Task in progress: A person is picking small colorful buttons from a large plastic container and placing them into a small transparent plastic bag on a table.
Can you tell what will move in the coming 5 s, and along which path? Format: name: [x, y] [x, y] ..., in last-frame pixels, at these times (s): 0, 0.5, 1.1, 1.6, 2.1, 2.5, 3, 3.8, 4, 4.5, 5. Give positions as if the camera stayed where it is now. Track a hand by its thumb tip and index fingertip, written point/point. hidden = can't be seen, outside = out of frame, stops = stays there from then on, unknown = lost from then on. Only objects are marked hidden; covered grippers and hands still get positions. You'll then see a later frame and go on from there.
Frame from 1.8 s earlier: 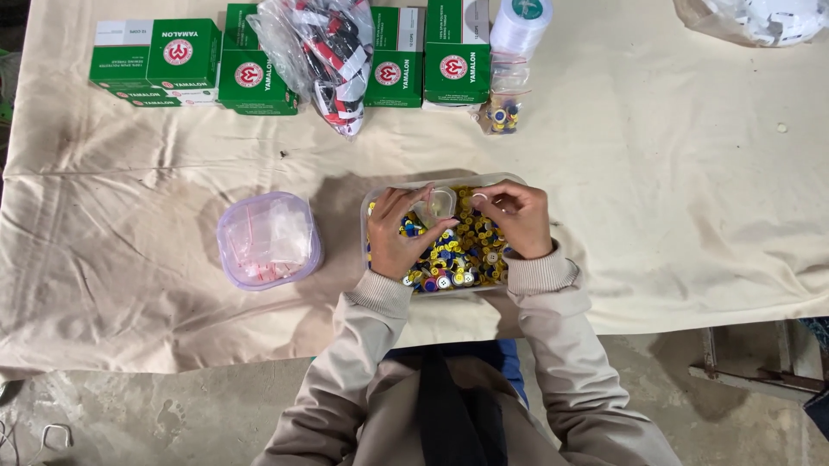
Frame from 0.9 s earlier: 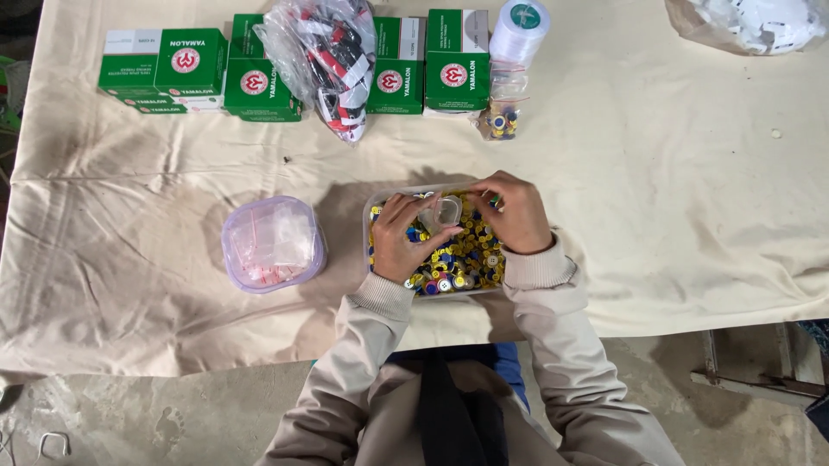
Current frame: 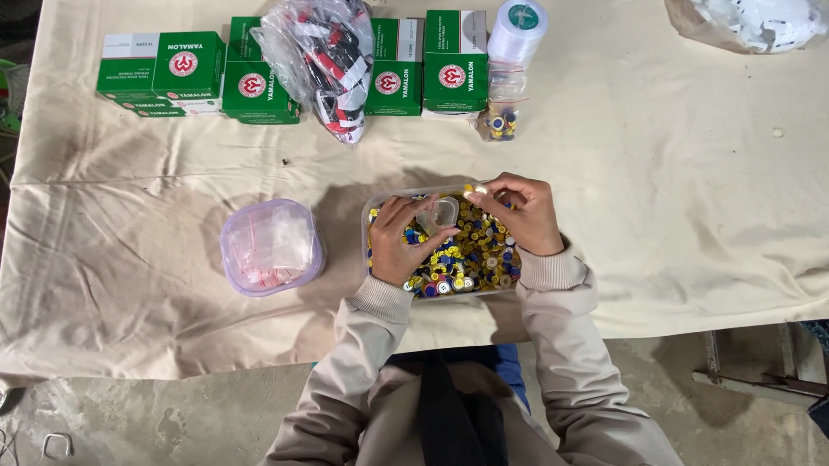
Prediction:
small pale button: [481, 190] [466, 198] [452, 205] hidden hidden hidden hidden hidden hidden hidden hidden
right hand: [471, 196]/[474, 195] [451, 206]/[461, 205] [458, 207]/[443, 190] [463, 192]/[458, 189] [458, 215]/[461, 211] [473, 204]/[469, 198] [456, 202]/[453, 194] [464, 196]/[464, 188] [480, 211]/[475, 207] [462, 223]/[462, 218] [472, 207]/[474, 189]

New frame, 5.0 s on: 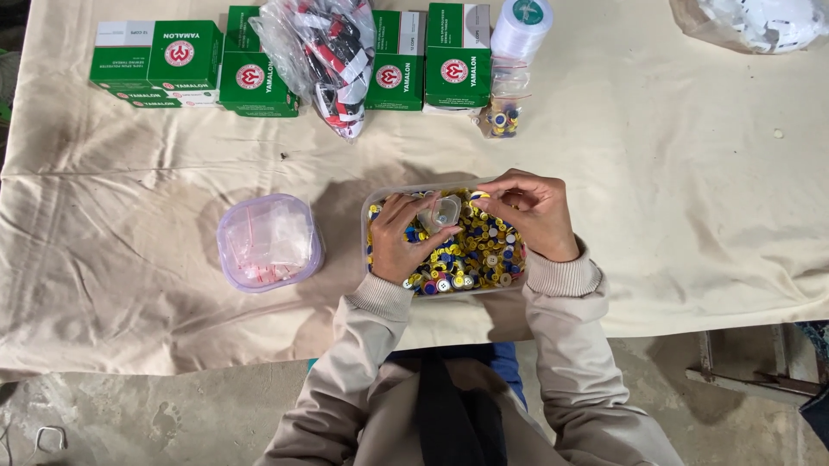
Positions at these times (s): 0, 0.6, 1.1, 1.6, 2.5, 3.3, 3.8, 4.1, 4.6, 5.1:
small yellow and blue button: [479, 195] [459, 199] [456, 203] [454, 199] [451, 196] hidden hidden hidden hidden hidden
right hand: [475, 204]/[478, 186] [449, 206]/[454, 188] [452, 207]/[452, 192] [451, 202]/[450, 189] [447, 199]/[450, 188] [458, 223]/[458, 208] [465, 208]/[463, 201] [457, 205]/[464, 199] [461, 191]/[462, 185] [464, 221]/[464, 213]

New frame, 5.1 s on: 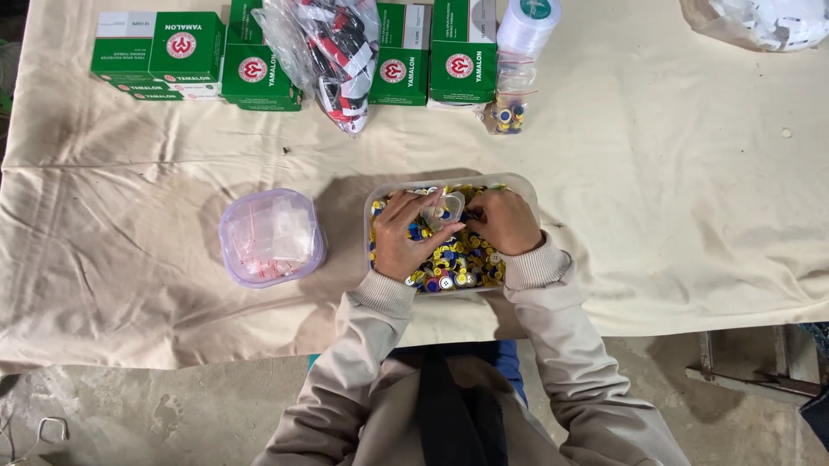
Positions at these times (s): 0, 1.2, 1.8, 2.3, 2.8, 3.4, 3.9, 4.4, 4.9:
right hand: [467, 218]/[467, 210] [454, 209]/[456, 197] [458, 200]/[456, 194] [488, 215]/[486, 215] [476, 224]/[475, 220] [466, 209]/[467, 195] [455, 204]/[456, 189] [462, 198]/[456, 187] [449, 216]/[450, 213]

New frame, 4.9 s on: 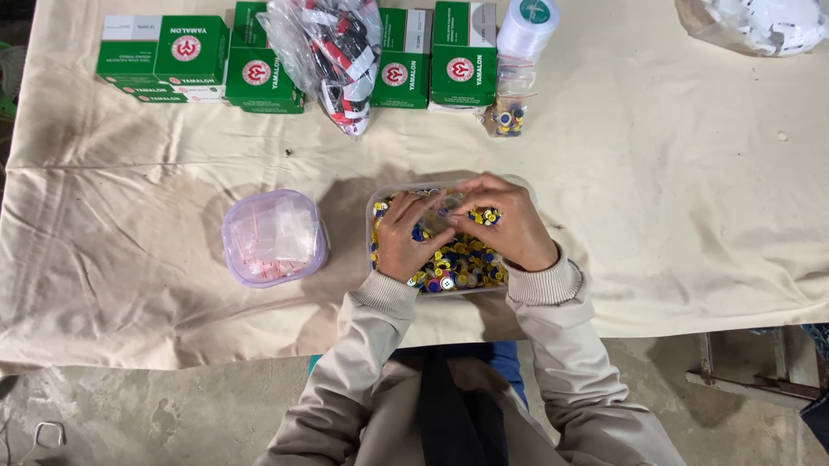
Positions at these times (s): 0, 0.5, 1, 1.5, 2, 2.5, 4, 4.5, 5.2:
small clear zip bag: [442, 211] [458, 203] [477, 196] [475, 172] [511, 110] [512, 123] stops
small clear zip bag: hidden hidden hidden hidden hidden hidden [432, 238] [440, 256] [445, 259]
left hand: [453, 220]/[442, 190] [471, 229]/[471, 201] [479, 175]/[482, 169] [480, 148]/[485, 144] [415, 174]/[406, 128] [256, 235]/[239, 220] [441, 223]/[425, 237] [440, 236]/[421, 258] [445, 246]/[425, 266]
right hand: [452, 216]/[454, 213] [478, 195]/[479, 192] [486, 196]/[496, 125] [497, 166]/[491, 161] [534, 95]/[531, 99] [531, 107]/[529, 112] [431, 246]/[430, 220] [449, 249]/[444, 247] [450, 252]/[444, 257]

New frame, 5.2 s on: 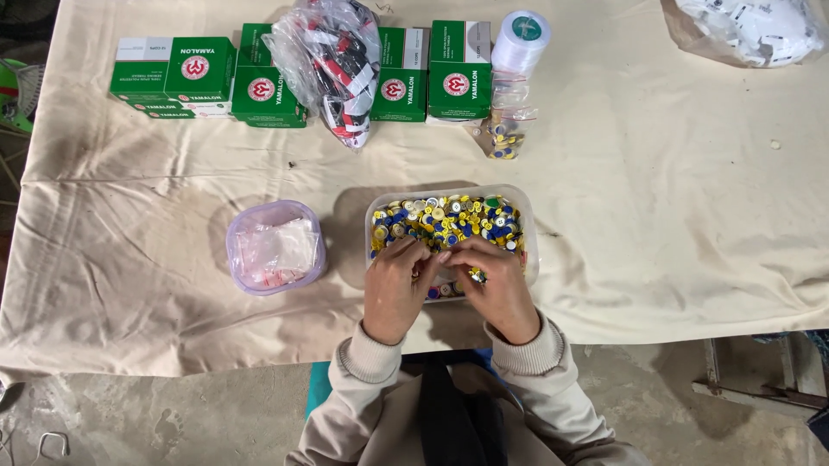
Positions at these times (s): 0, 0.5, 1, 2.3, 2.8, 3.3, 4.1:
small clear zip bag: [443, 267] [444, 264] [438, 257] [422, 235] [433, 241] [432, 242] [424, 235]
left hand: [442, 254]/[423, 273] [428, 264]/[442, 240] [418, 256]/[426, 217] [439, 240]/[413, 209] [449, 250]/[426, 215] [444, 249]/[427, 218] [438, 243]/[415, 209]
right hand: [448, 260]/[442, 265] [458, 260]/[449, 265] [452, 273]/[457, 253] [451, 245]/[449, 237] [456, 234]/[453, 223] [443, 228]/[438, 220] [466, 234]/[468, 224]

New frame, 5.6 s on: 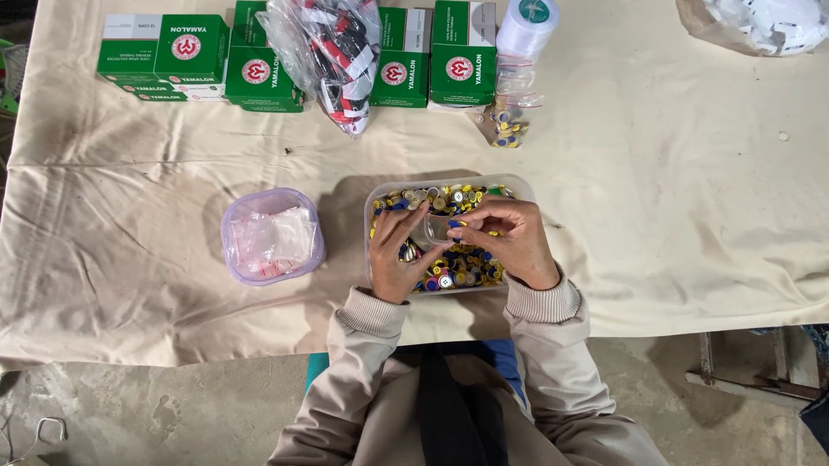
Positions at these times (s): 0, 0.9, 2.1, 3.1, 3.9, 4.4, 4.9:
right hand: [454, 233]/[457, 219] [443, 225]/[446, 217] [492, 213]/[488, 210] [448, 219]/[446, 209] [485, 211]/[489, 199] [482, 217]/[483, 214] [480, 216]/[483, 214]

